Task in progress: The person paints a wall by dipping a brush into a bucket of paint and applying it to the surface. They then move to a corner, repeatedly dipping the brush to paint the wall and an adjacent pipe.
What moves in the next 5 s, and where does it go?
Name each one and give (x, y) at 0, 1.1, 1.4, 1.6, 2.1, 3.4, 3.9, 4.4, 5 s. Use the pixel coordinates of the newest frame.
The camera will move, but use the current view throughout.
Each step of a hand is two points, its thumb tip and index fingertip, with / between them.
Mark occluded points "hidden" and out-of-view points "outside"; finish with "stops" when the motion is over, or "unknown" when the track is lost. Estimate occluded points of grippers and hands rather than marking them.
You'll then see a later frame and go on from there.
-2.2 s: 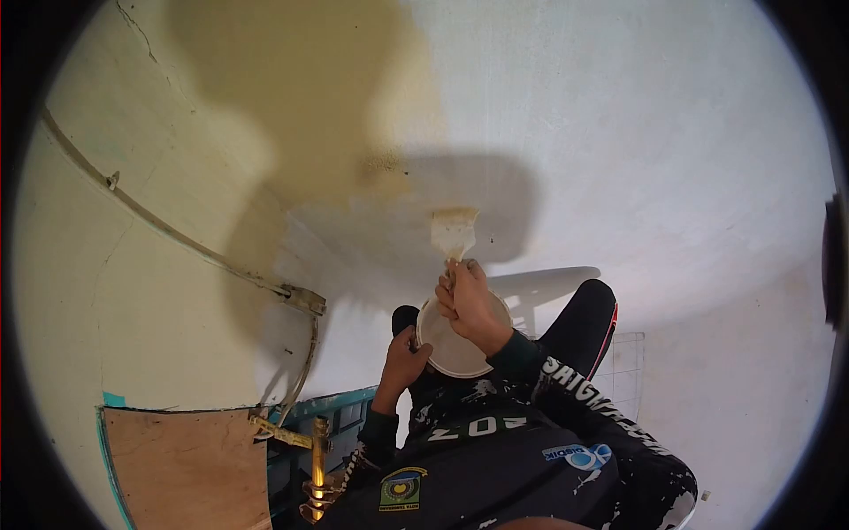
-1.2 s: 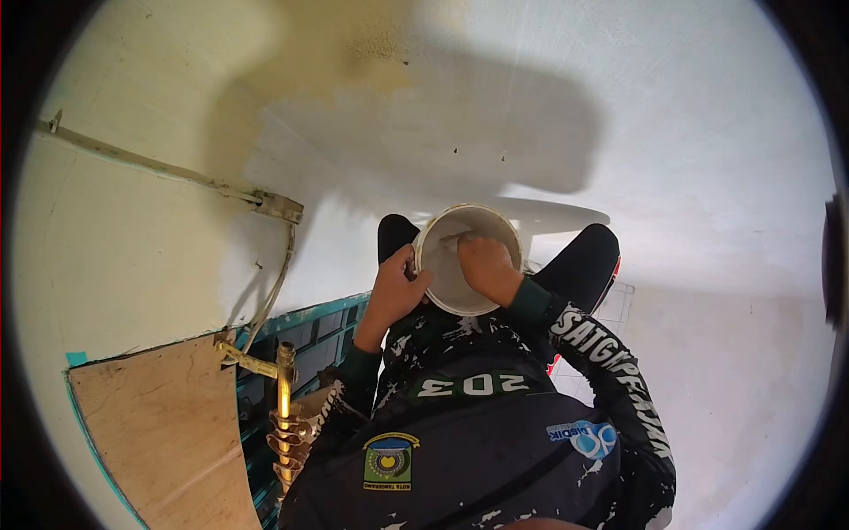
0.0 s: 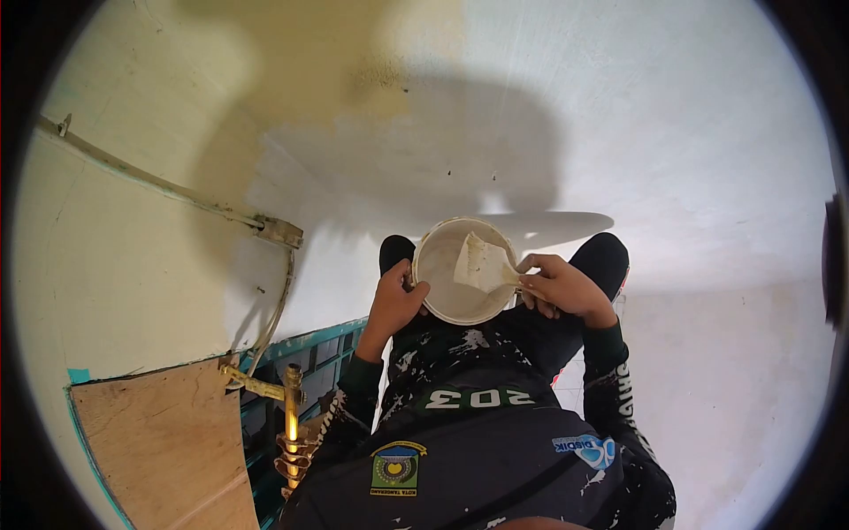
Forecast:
wide white paintbrush: (491, 268) (494, 259) (493, 260) (494, 257) (490, 258) (494, 260) (490, 262) (490, 267) (504, 233)
right hand: (525, 280)/(522, 282) (518, 290)/(519, 288) (516, 293)/(521, 284) (518, 293)/(522, 282) (515, 290)/(519, 280) (518, 289)/(520, 285) (513, 292)/(518, 286) (509, 294)/(514, 293) (532, 271)/(526, 274)

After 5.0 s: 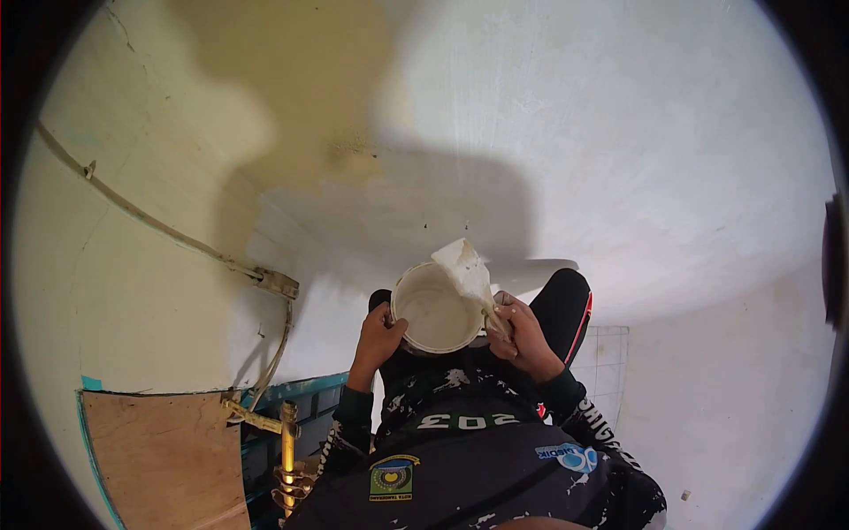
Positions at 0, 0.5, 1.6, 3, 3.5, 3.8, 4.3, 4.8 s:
wide white paintbrush: (470, 276) (462, 272) hidden hidden (264, 32) (249, 19) hidden (365, 111)

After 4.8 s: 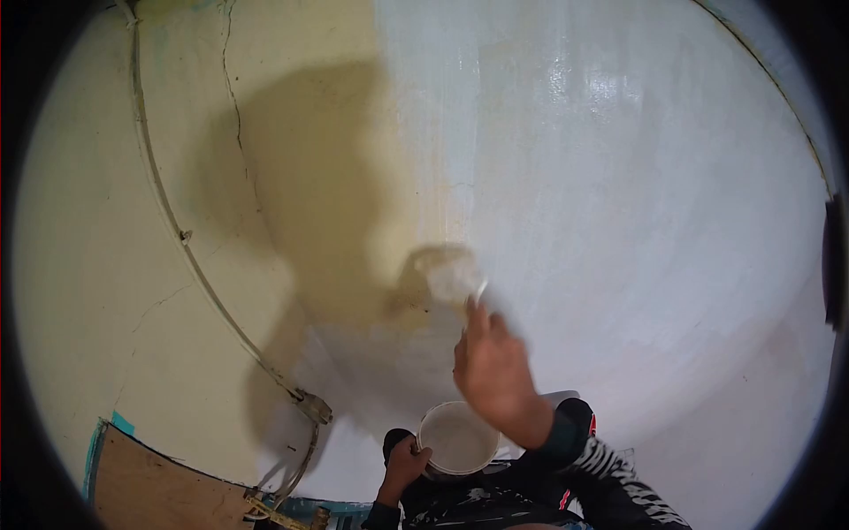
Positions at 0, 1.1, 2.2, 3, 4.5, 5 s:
wide white paintbrush: (458, 281) (495, 220) (538, 56) (542, 109) outside (430, 69)
right hand: (467, 341)/(476, 302) (525, 283)/(534, 255) (555, 93)/(549, 103) (557, 157)/(562, 173) outside (459, 134)/(465, 106)

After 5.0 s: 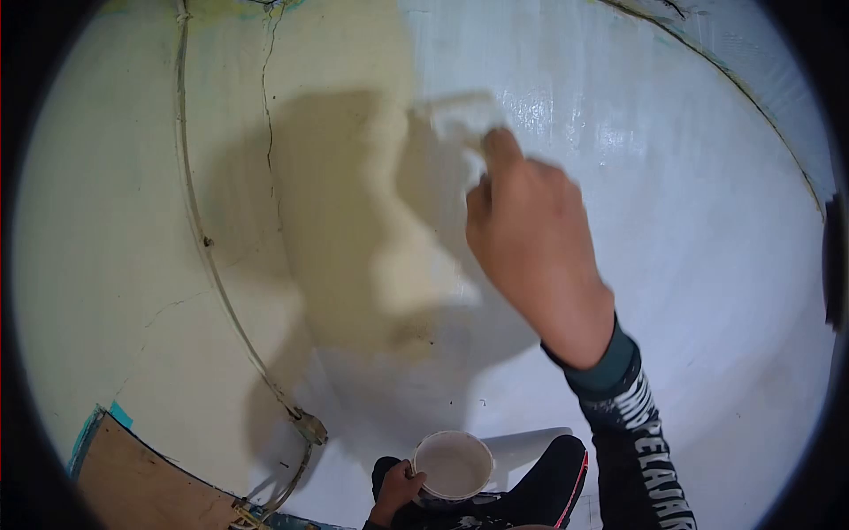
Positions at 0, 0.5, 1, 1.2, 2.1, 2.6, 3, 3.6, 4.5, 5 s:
wide white paintbrush: (471, 123) (436, 130) (439, 399) (462, 390) (461, 324) (475, 196) (467, 343) (478, 264) (489, 454) (462, 455)
right hand: (491, 184)/(497, 159) (439, 192)/(437, 155) (457, 418)/(465, 407) (478, 414)/(481, 412) (446, 331)/(448, 327) (458, 210)/(462, 221) (460, 369)/(463, 377) (469, 294)/(475, 307) (511, 468)/(511, 462) (486, 461)/(482, 452)

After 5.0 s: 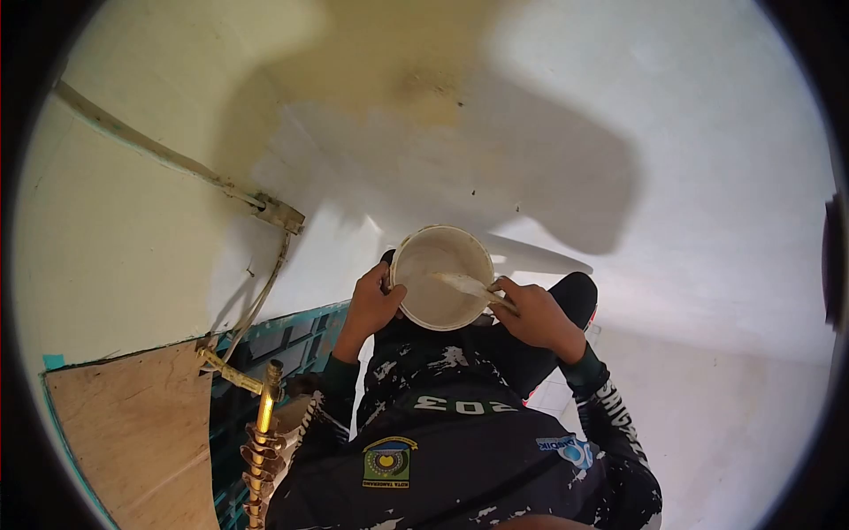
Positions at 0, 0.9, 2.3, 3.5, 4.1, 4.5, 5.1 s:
white plastic paint bucket: (442, 277) (396, 264) (367, 283) (378, 327) (384, 342) (372, 325) (363, 293)
wide white paintbrush: (468, 286) (416, 261) (385, 287) (376, 323) (368, 334) (389, 306) (372, 267)
left hand: (401, 287)/(390, 290) (359, 291)/(346, 298) (340, 317)/(335, 321) (359, 362)/(354, 362) (368, 379)/(363, 380) (357, 366)/(353, 367) (341, 342)/(330, 355)
right hand: (496, 308)/(495, 290) (449, 268)/(442, 251) (417, 296)/(413, 279) (405, 319)/(390, 311) (396, 333)/(384, 323) (432, 306)/(435, 303) (427, 273)/(420, 273)

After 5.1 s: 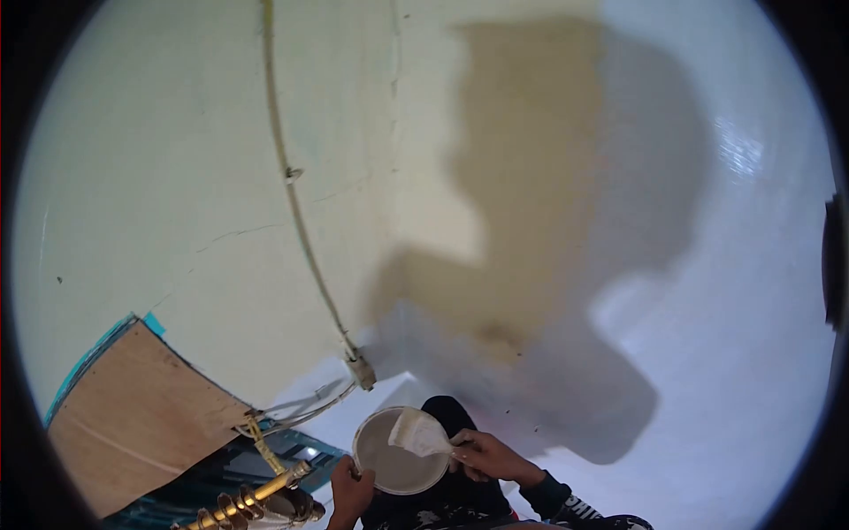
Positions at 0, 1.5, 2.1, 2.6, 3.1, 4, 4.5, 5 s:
white plastic paint bucket: (402, 450) (424, 418) (422, 427) (453, 432) (473, 448) (448, 450) stops
wide white paintbrush: (423, 436) (449, 425) (449, 424) (586, 376) hidden (684, 119) (636, 187) (615, 47)
left hand: (369, 474)/(356, 478) (390, 440)/(379, 448) (385, 450)/(376, 456) (408, 444)/(394, 450) (429, 460)/(414, 462) (410, 456)/(397, 458) (405, 462)/(392, 464) (406, 461)/(392, 464)
right hand: (458, 452)/(453, 451) (475, 458)/(481, 446) (478, 457)/(476, 453) (627, 447)/(624, 427) unknown

